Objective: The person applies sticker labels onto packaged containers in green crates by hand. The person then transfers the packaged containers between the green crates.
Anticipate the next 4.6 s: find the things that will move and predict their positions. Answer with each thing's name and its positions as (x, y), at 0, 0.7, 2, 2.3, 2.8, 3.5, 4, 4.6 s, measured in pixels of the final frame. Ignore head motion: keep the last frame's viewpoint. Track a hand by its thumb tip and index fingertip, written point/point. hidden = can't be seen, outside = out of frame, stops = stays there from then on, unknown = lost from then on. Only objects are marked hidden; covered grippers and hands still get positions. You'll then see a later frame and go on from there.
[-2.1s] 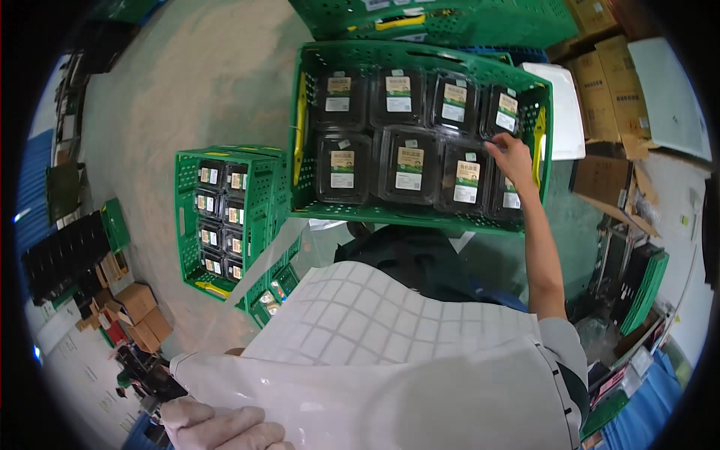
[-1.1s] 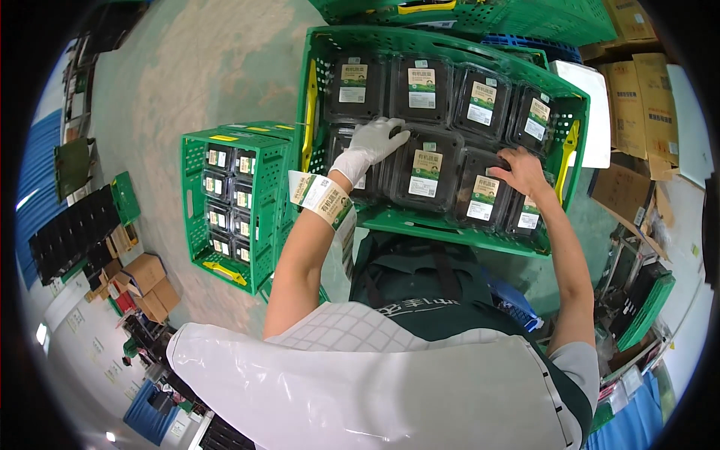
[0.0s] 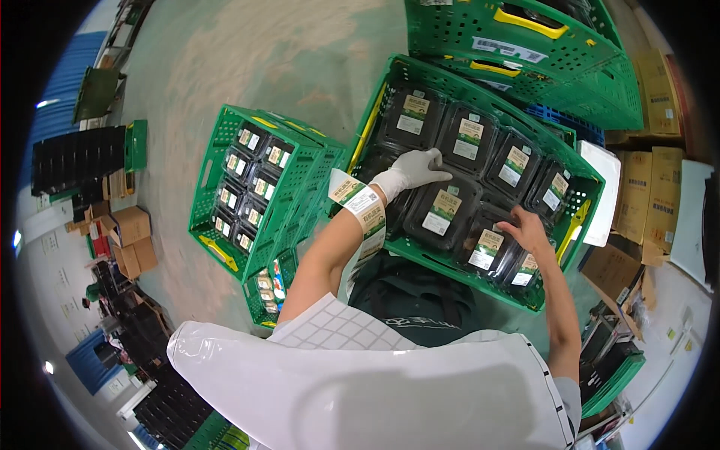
clear clamshell container of dark produce: (380, 180) (239, 192) (236, 248) stops
clear clamshell container of dark produce: (442, 209) (283, 167) (251, 222) (250, 217) stops
clear clamshell container of dark produce: (487, 243) (396, 139) (262, 186) stops
clear clamshell container of dark produce: (523, 268) (496, 133) (275, 153) stops
clear clamshell container of dark produce: (412, 116) (412, 116) (412, 116) (412, 116) (413, 115) (413, 105) (178, 204) (210, 227)
clear clamshell container of dark produce: (468, 138) (468, 138) (468, 138) (468, 138) (466, 142) (480, 144) (207, 174) (218, 201)
clear clamshell container of dark produce: (514, 165) (514, 165) (514, 165) (514, 165) (511, 172) (527, 179) (285, 122) (222, 171)
clear clamshell container of dark produce: (552, 191) (552, 191) (552, 191) (552, 191) (555, 194) (574, 199) (331, 88) (232, 145)
long strip of product labels: (358, 202) (251, 306) (237, 253) (265, 195) (376, 133) (358, 160) (196, 283) (217, 267)
left hand: (449, 176)/(437, 163) (278, 201)/(255, 216) (240, 189)/(238, 185) (351, 147)/(353, 132) (462, 121)/(456, 97) (479, 140)/(468, 121) (191, 190)/(175, 194) (204, 208)/(192, 206)
right hand: (499, 225)/(516, 220) (444, 151)/(449, 127) (283, 168)/(279, 155) (505, 159)/(524, 150) (522, 163)/(537, 149) (540, 187)/(560, 189) (289, 130)/(302, 114) (213, 156)/(206, 146)

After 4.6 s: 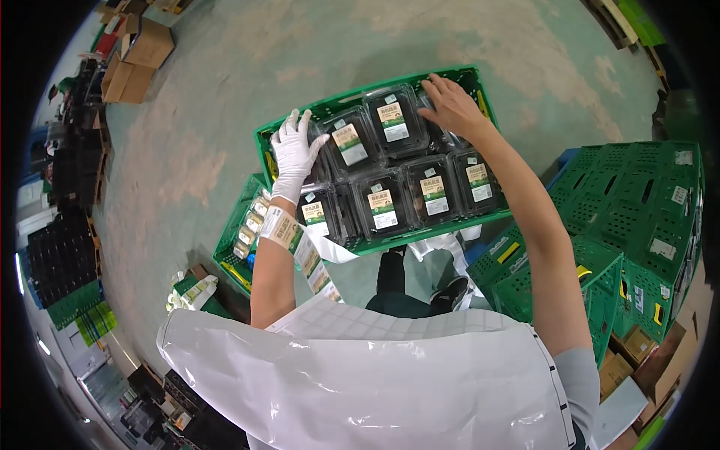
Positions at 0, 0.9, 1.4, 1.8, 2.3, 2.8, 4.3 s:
clear clamshell container of dark produce: (539, 336) (539, 336) (529, 329) (581, 335) (374, 199) (343, 198) (345, 202)
clear clamshell container of dark produce: (544, 362) (544, 362) (535, 360) (570, 378) (482, 213) (409, 148) (409, 148)
clear clamshell container of dark produce: (544, 382) (544, 382) (531, 382) (578, 386) (522, 224) (471, 174) (471, 174)
long strip of product labels: (283, 231) (488, 331) (483, 325) (491, 358) (322, 318) (330, 264) (376, 330)
left hand: (326, 136)/(307, 113) (549, 335)/(561, 319) (542, 322)/(541, 306) (575, 336)/(575, 323) (343, 194)/(330, 196) (378, 157)/(364, 146) (373, 340)/(343, 308)
right hand: (424, 106)/(430, 85) (551, 356)/(563, 350) (543, 351)/(545, 353) (585, 368)/(590, 373) (502, 203)/(523, 188) (403, 228)/(404, 206) (399, 334)/(392, 321)

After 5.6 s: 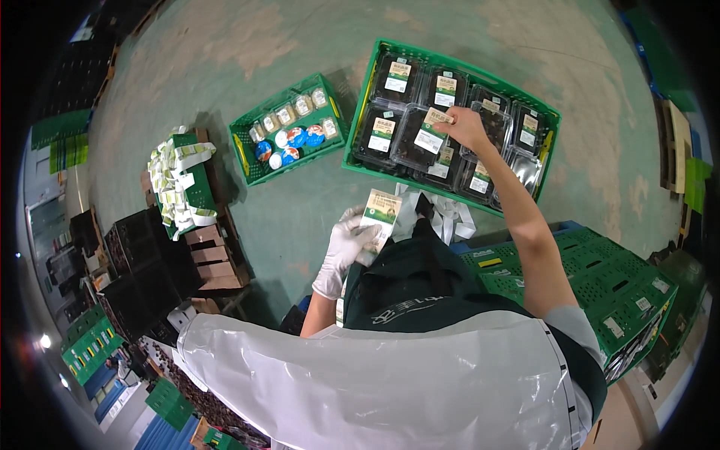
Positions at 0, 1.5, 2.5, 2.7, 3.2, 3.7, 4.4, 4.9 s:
long strip of product labels: (378, 219) (446, 201) (472, 211) (474, 219) (461, 323) (458, 349) (454, 353) (486, 334)
green and beige product label: (432, 130) (418, 138) stops
green and beige product label: (380, 211) (487, 131) (494, 129) stops
green and beige product label: hidden (454, 195) (514, 180) (522, 178) stops
green and beige product label: hidden hidden (478, 206) (479, 216) (465, 324) (470, 349) (500, 291) (504, 301)
green and beige product label: hidden hidden hidden hidden hidden hidden (458, 355) (507, 326)
left hand: (377, 226)/(377, 219) (449, 199)/(448, 191) (465, 213)/(462, 210) (470, 222)/(473, 207) (465, 319)/(474, 313) (465, 349)/(456, 340) (458, 351)/(467, 343) (482, 343)/(481, 331)
right hand: (434, 126)/(449, 123) (482, 136)/(498, 119) (517, 179)/(530, 167) (506, 201)/(502, 197) (478, 330)/(482, 324) (476, 355)/(475, 351) (505, 292)/(514, 295) (509, 332)/(508, 330)

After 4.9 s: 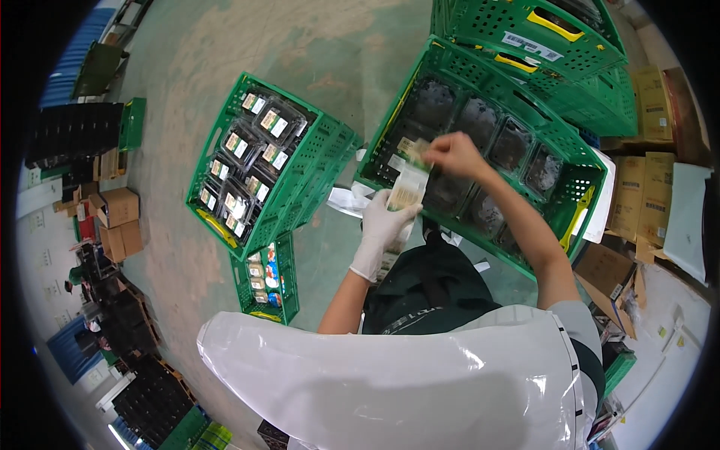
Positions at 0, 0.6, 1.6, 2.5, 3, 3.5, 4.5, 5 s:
long strip of product labels: (405, 197) (422, 191) (456, 195) (466, 211) (451, 190) (444, 283) (431, 356) (440, 353)
green and beige product label: (417, 161) (437, 104) stops
green and beige product label: hidden (418, 191) (481, 122) stops
green and beige product label: hidden hidden (468, 181) (507, 148) (517, 146) stops
left hand: (415, 206)/(402, 201) (420, 177)/(417, 157) (463, 173)/(459, 168) (465, 187)/(464, 188) (452, 139)/(451, 149) (455, 163)/(454, 166) (432, 335)/(425, 336) (424, 333)/(422, 333)
right hand: (426, 160)/(432, 158) (426, 140)/(425, 147) (474, 174)/(474, 171) (510, 152)/(517, 137) (483, 190)/(479, 193) (448, 207)/(449, 202) (395, 256)/(391, 246) (371, 281)/(363, 271)

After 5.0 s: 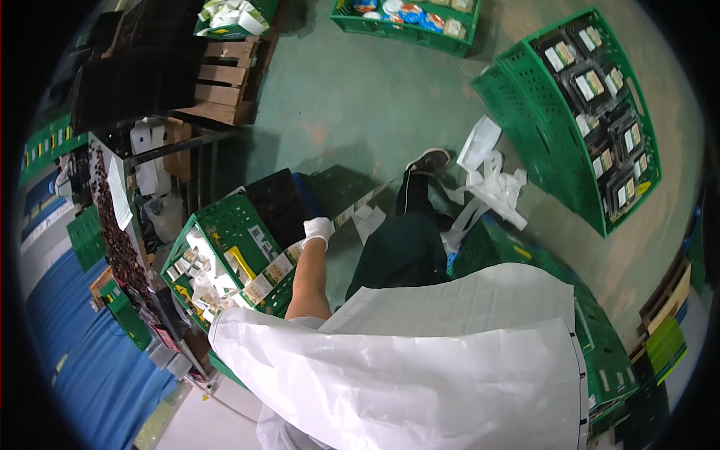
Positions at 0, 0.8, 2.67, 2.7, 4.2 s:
long strip of product labels: (302, 247) (257, 206) (540, 364) (537, 362) (501, 348)
green and beige product label: hidden hidden (542, 367) (539, 365) (479, 375)
left hand: (327, 227)/(325, 222) (241, 230)/(252, 206) (551, 364)/(559, 357) (543, 363)/(550, 356) (500, 357)/(504, 346)
right hand: (470, 256)/(477, 241) (538, 235)/(531, 214) (540, 368)/(543, 366) (534, 368)/(535, 367) (502, 352)/(496, 347)

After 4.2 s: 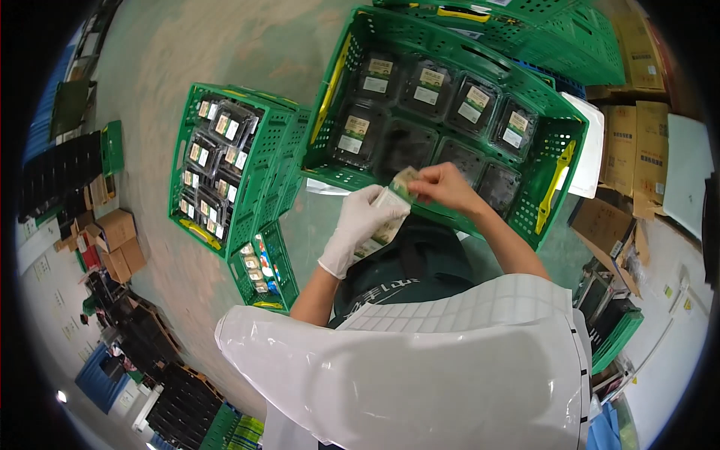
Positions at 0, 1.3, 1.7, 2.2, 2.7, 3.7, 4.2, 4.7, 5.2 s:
long strip of product labels: (385, 223) (414, 241) (417, 225) (427, 231) (383, 227) (303, 349) (278, 387) (286, 438) (274, 412)
large white sheet of small stickers: (407, 373) (407, 373) (407, 373) (407, 373) (407, 373) (407, 373) (407, 373) (326, 356) (265, 271)
green and beige product label: (403, 184) (398, 154) (398, 154) (398, 154) (398, 154) hidden hidden hidden hidden
green and beige product label: hidden (415, 241) (422, 218) (494, 172) (492, 185) hidden hidden hidden hidden
left hand: (402, 208)/(393, 204) (403, 230)/(402, 224) (410, 210)/(410, 198) (423, 232)/(407, 228) (377, 231)/(374, 231) (261, 331)/(260, 312) (258, 386)/(241, 373) (279, 445)/(243, 432) (227, 395)/(206, 361)
right hand: (411, 188)/(413, 193) (450, 185)/(462, 166) (427, 219)/(430, 218) (497, 169)/(505, 163) (491, 185)/(494, 166) (237, 308)/(228, 315) (211, 412)/(202, 412) (229, 449)/(209, 445) (206, 299)/(201, 289)

